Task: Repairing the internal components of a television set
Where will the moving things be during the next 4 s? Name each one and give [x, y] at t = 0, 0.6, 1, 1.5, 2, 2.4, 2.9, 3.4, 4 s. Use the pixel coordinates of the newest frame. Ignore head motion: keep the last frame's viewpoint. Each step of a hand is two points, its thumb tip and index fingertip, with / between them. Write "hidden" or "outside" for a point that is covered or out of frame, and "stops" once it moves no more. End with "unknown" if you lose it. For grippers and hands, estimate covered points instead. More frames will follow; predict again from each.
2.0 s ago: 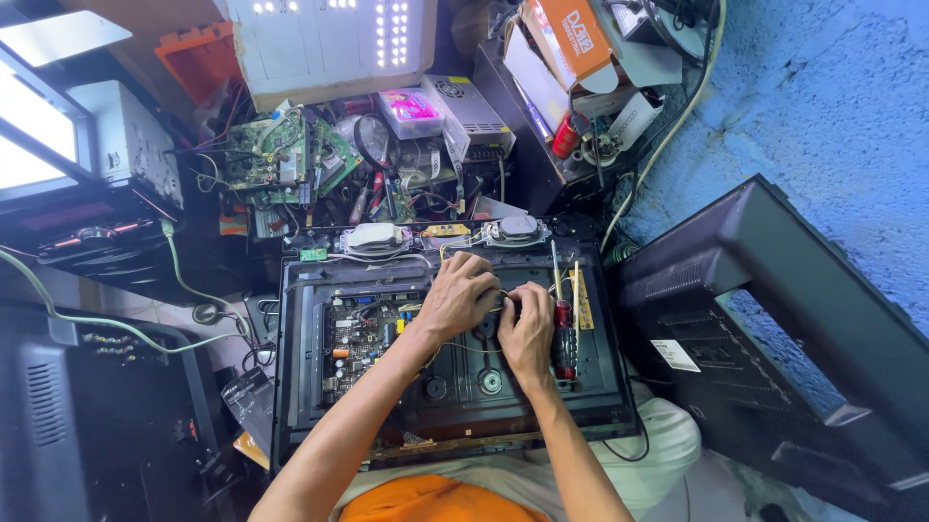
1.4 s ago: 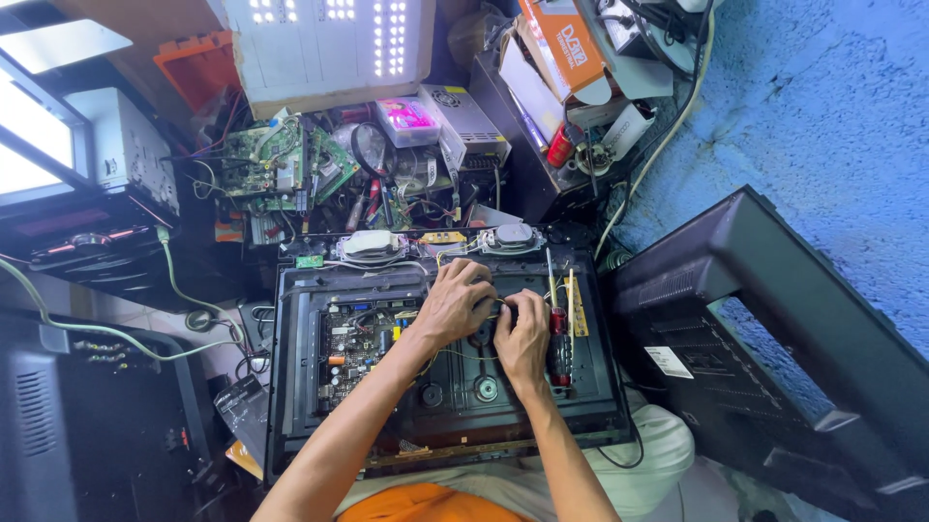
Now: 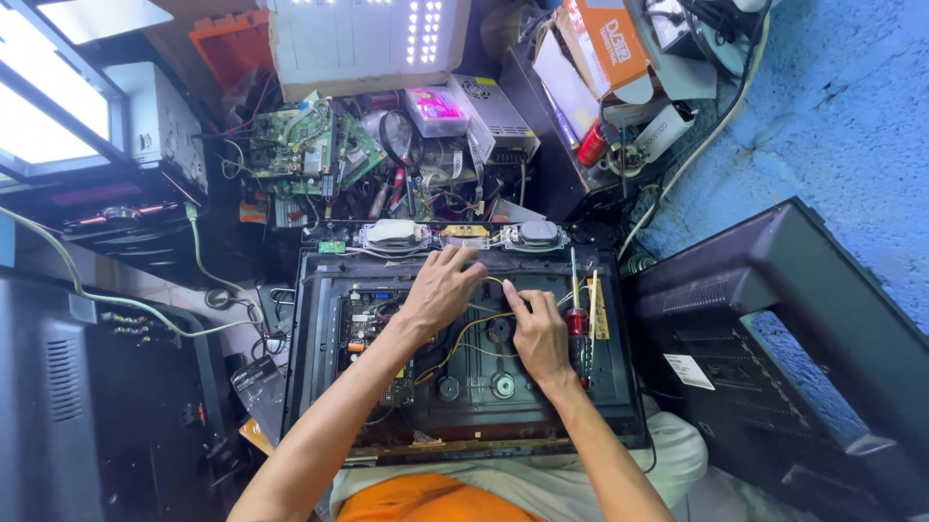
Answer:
yellow wire: [504, 313] [507, 312] [506, 312] [507, 312] [507, 311] [509, 312] [496, 315] [486, 317] [485, 319]
left hand: [480, 276]/[478, 274] [473, 273]/[492, 267] [472, 278]/[489, 271] [477, 273]/[496, 270] [481, 275]/[488, 276] [472, 275]/[482, 268] [470, 277]/[481, 264] [465, 276]/[471, 254] [476, 262]/[474, 241]
right hand: [524, 307]/[504, 283] [524, 306]/[506, 287] [521, 305]/[505, 286] [521, 306]/[507, 285] [523, 305]/[506, 284] [526, 305]/[506, 283] [509, 295]/[495, 279] [496, 293]/[492, 278] [494, 294]/[484, 272]

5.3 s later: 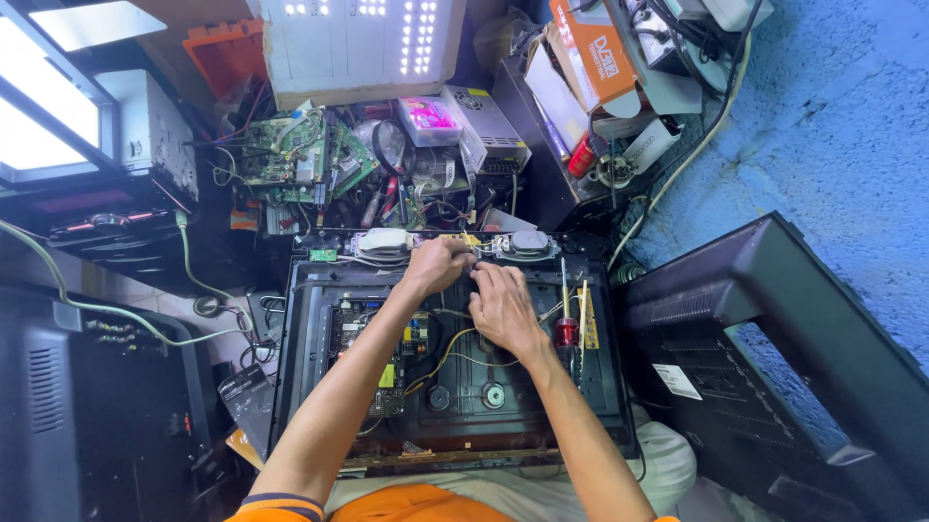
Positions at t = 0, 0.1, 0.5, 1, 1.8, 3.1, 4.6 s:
red and black screwdriver: [566, 329] [566, 329] [566, 329] [566, 329] [566, 329] [570, 334] [409, 235]
yellow wire: [469, 331] [471, 331] [494, 327] [492, 325] [494, 330] [510, 322] [510, 322]
left hand: [471, 260]/[470, 256] [470, 260]/[469, 258] [466, 259]/[469, 257] [435, 280]/[434, 262] [412, 343]/[416, 330] [522, 375]/[526, 363] [457, 244]/[478, 235]
right hand: [472, 294]/[472, 274] [472, 291]/[473, 274] [470, 271]/[473, 261] [478, 265]/[471, 264] [502, 319]/[497, 298] [556, 361]/[579, 341] [523, 252]/[526, 231]

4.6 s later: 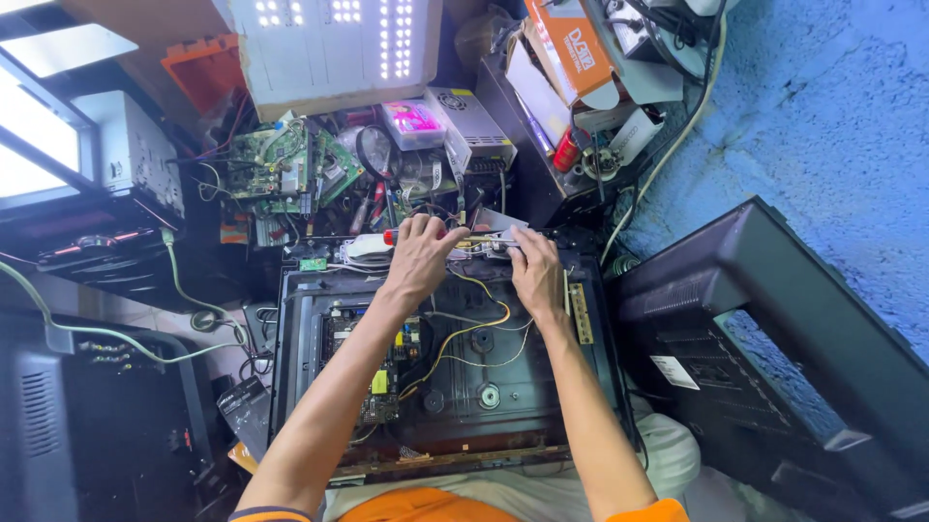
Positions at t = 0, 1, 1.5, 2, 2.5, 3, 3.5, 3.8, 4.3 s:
red and black screwdriver: [395, 238] [450, 236] [451, 234] [452, 253] stops
left hand: [443, 244]/[463, 234] [440, 246]/[435, 219] [446, 221]/[428, 217] [453, 257]/[423, 245] [450, 261]/[427, 244] [465, 267]/[450, 249] [568, 347]/[566, 334] stops
right hand: [510, 249]/[511, 227] [513, 244]/[509, 237] [515, 241]/[511, 237] [516, 242]/[509, 239] [516, 242]/[511, 237] [517, 244]/[512, 232] [584, 318]/[583, 299] [584, 326]/[582, 306] [585, 326]/[578, 310]

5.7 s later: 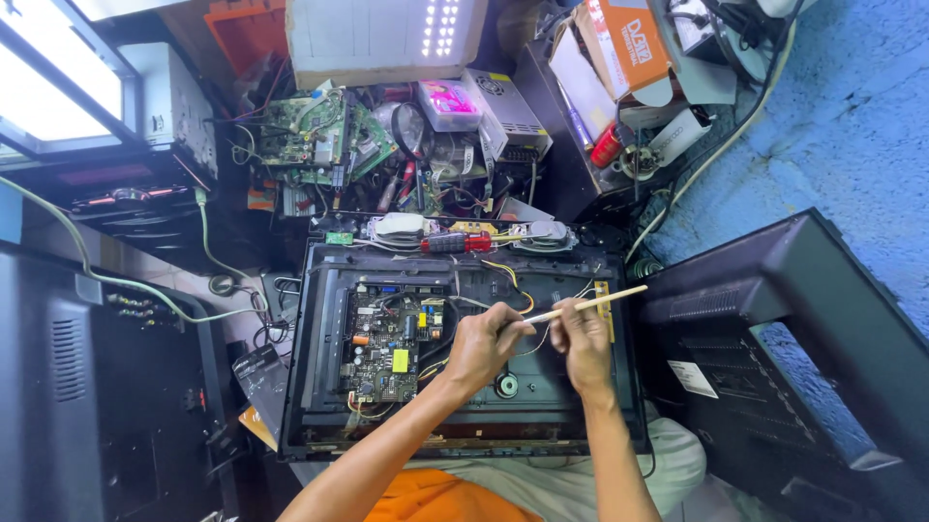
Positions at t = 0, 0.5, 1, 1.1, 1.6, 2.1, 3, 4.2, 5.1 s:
wooden-handled paintbrush: [578, 306] [571, 305] [582, 307] [575, 309] [580, 316] [579, 331] [557, 346] [572, 353] [457, 316]
left hand: [531, 327]/[523, 326] [513, 328]/[511, 331] [527, 340]/[503, 320] [521, 335]/[515, 329] [512, 337]/[507, 337] [517, 345]/[512, 340] [505, 365]/[503, 356] [479, 337]/[465, 343] [352, 340]/[338, 320]
right hand: [569, 300]/[554, 307] [565, 300]/[549, 310] [573, 304]/[556, 312] [561, 307]/[545, 317] [570, 310]/[550, 321] [548, 329]/[538, 334] [541, 354]/[533, 351] [533, 327]/[513, 338] [440, 290]/[426, 283]

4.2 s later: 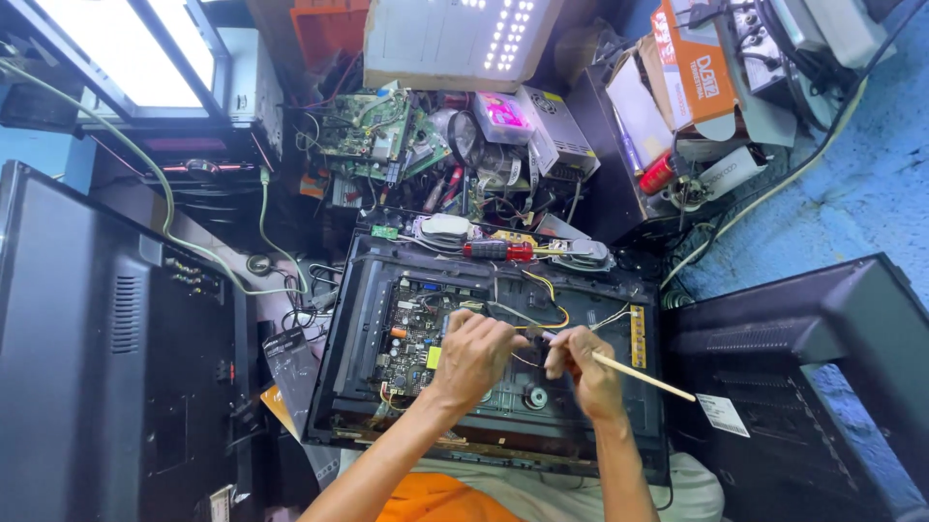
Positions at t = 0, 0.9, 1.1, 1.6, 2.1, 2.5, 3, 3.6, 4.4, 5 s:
wooden-handled paintbrush: [617, 365] [504, 312] [504, 312] [508, 312] [510, 308] [524, 306] [586, 354] [556, 302] [542, 326] [534, 305]
left hand: [526, 335]/[511, 339] [401, 319]/[388, 298] [396, 316]/[391, 298] [392, 314]/[390, 298] [397, 312]/[393, 292] [434, 305]/[429, 290] [565, 410]/[579, 371] [526, 345]/[555, 332] [515, 364]/[540, 348] [503, 349]/[530, 331]
right hand: [578, 334]/[554, 342] [488, 284]/[476, 275] [491, 281]/[476, 276] [491, 283]/[481, 275] [493, 283]/[483, 273] [504, 272]/[499, 265] [568, 346]/[581, 317] [624, 420]/[634, 400] [572, 394]/[576, 381] [571, 388]/[573, 384]

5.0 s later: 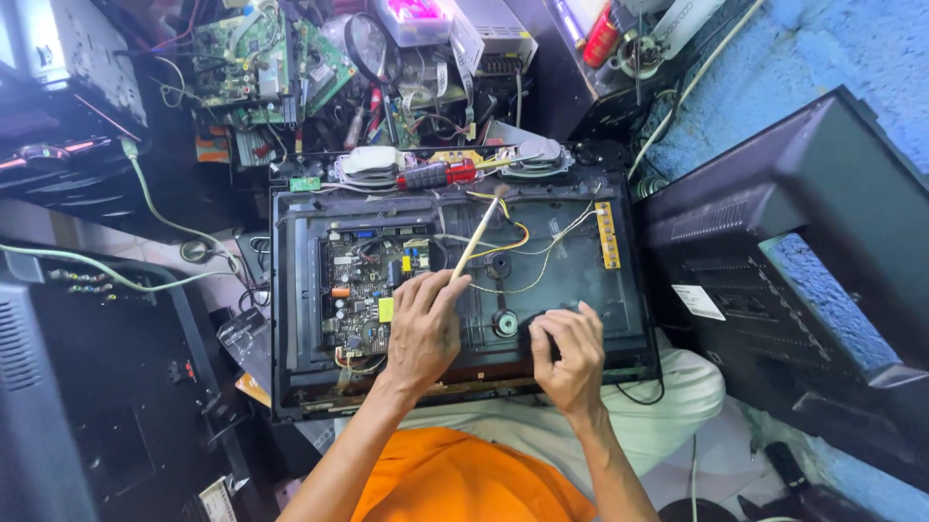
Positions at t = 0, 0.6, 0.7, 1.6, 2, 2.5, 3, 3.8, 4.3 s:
wooden-handled paintbrush: [472, 245] [478, 240] [496, 242] [559, 297] [550, 297] [553, 298] [554, 300] [552, 305] [549, 306]
left hand: [449, 301]/[472, 275] [454, 297]/[479, 272] [468, 299]/[494, 277] [476, 292]/[474, 281] [474, 278]/[475, 275] [483, 296]/[479, 290] [494, 298]/[489, 281] [452, 309]/[465, 286] [478, 319]/[476, 305]
right hand: [530, 325]/[533, 320] [573, 256]/[556, 223] [570, 256]/[558, 227] [529, 281]/[527, 268] [524, 284]/[523, 283] [524, 277]/[527, 277] [525, 278]/[524, 278] [523, 287]/[517, 278] [520, 292]/[515, 280]

